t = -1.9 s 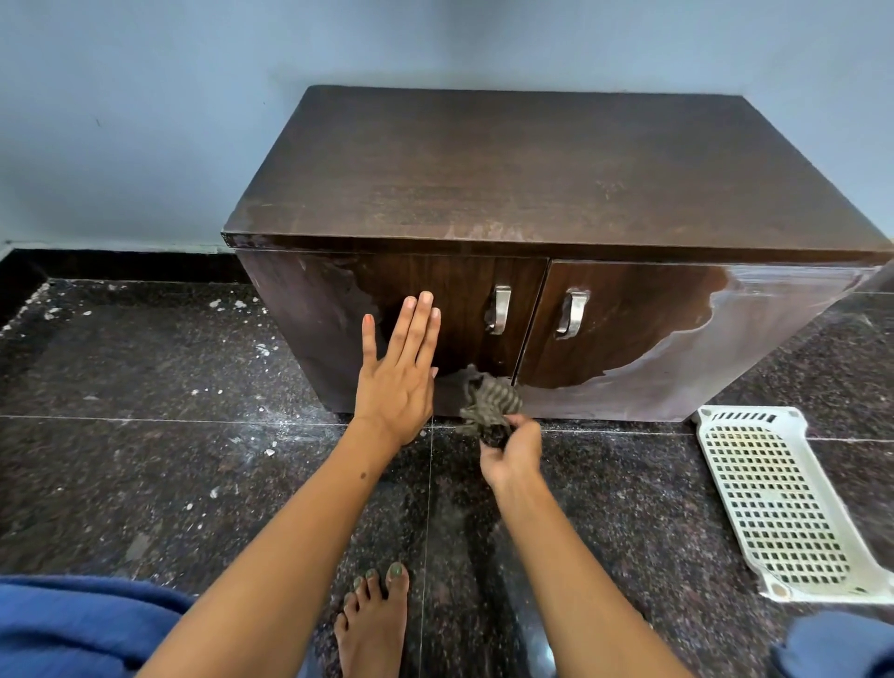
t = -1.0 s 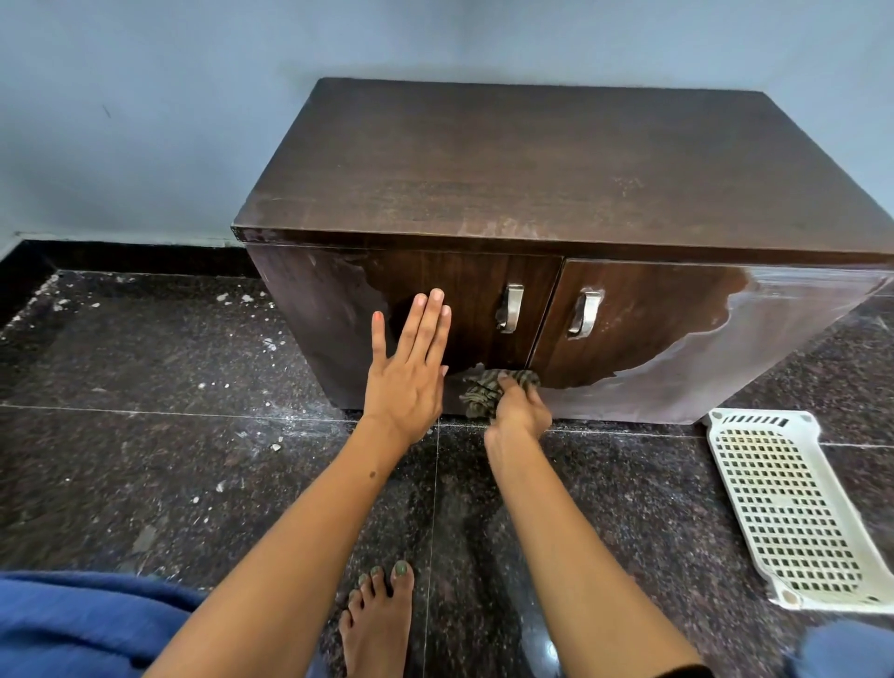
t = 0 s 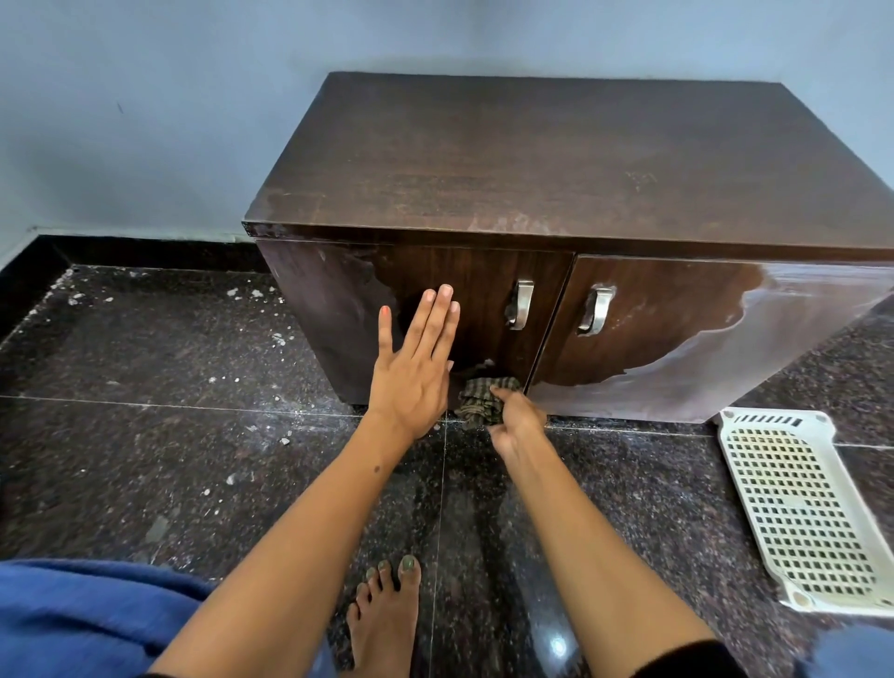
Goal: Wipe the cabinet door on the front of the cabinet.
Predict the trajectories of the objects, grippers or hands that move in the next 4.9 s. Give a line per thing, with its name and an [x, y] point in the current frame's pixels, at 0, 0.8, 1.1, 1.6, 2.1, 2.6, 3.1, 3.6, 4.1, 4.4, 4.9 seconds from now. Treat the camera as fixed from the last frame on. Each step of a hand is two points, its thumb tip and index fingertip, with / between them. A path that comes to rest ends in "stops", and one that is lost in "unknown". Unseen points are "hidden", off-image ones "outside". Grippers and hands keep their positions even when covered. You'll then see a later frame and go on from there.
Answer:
checked cleaning cloth: [485, 398] [485, 389] [476, 382] [471, 380] [467, 379] [457, 385] [549, 356] [599, 322] [551, 366] [540, 296] [529, 315]
left hand: [446, 356]/[447, 299] [443, 354]/[447, 298] [442, 353]/[448, 298] [441, 353]/[447, 297] [410, 354]/[406, 298] [407, 353]/[395, 298] [425, 348]/[414, 291] [437, 346]/[430, 288] [441, 345]/[433, 284] [440, 346]/[435, 286] [447, 345]/[440, 285]
right hand: [482, 392]/[490, 385] [484, 386]/[497, 376] [479, 377]/[486, 370] [479, 376]/[484, 369] [477, 377]/[485, 372] [469, 386]/[471, 381] [553, 352]/[582, 351] [564, 343]/[600, 309] [539, 387]/[562, 354] [517, 347]/[525, 288] [519, 369]/[506, 322]

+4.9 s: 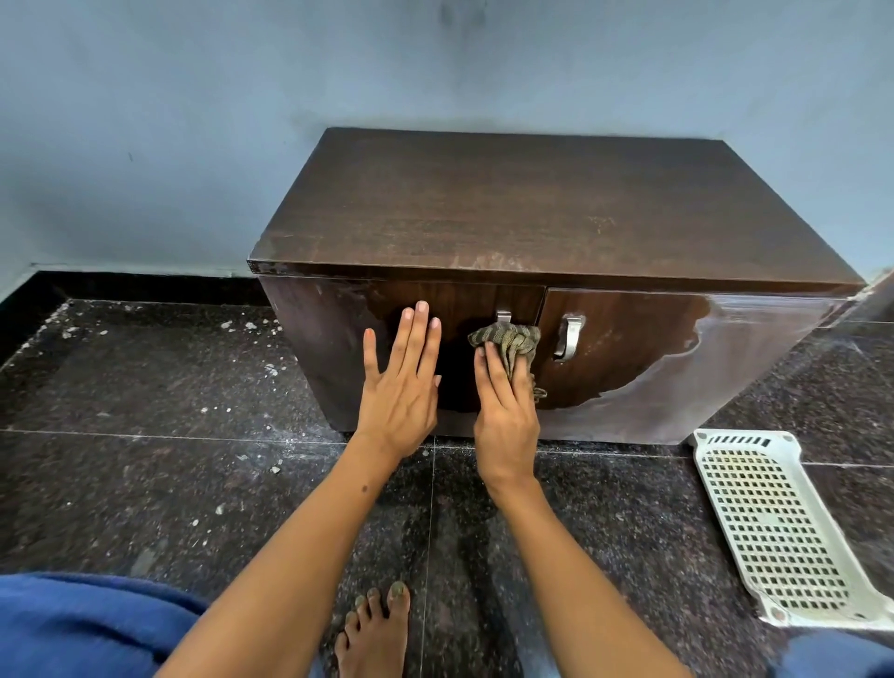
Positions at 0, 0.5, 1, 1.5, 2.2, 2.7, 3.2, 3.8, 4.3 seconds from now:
checked cleaning cloth: [507, 344] [593, 367] [590, 357] [587, 354] [528, 371] [520, 330] [566, 309] [505, 408] [557, 459]
left hand: [433, 372]/[426, 317] [456, 376]/[453, 318] [458, 373]/[453, 317] [459, 374]/[454, 318] [456, 374]/[452, 317] [458, 371]/[450, 315] [458, 373]/[451, 316] [466, 379]/[457, 325] [568, 398]/[532, 397]
right hand: [499, 394]/[487, 351] [573, 401]/[599, 358] [591, 381]/[597, 339] [603, 368]/[602, 331] [520, 390]/[544, 353] [541, 337]/[571, 308] [566, 328]/[613, 308] [527, 409]/[527, 390] [559, 423]/[539, 415]

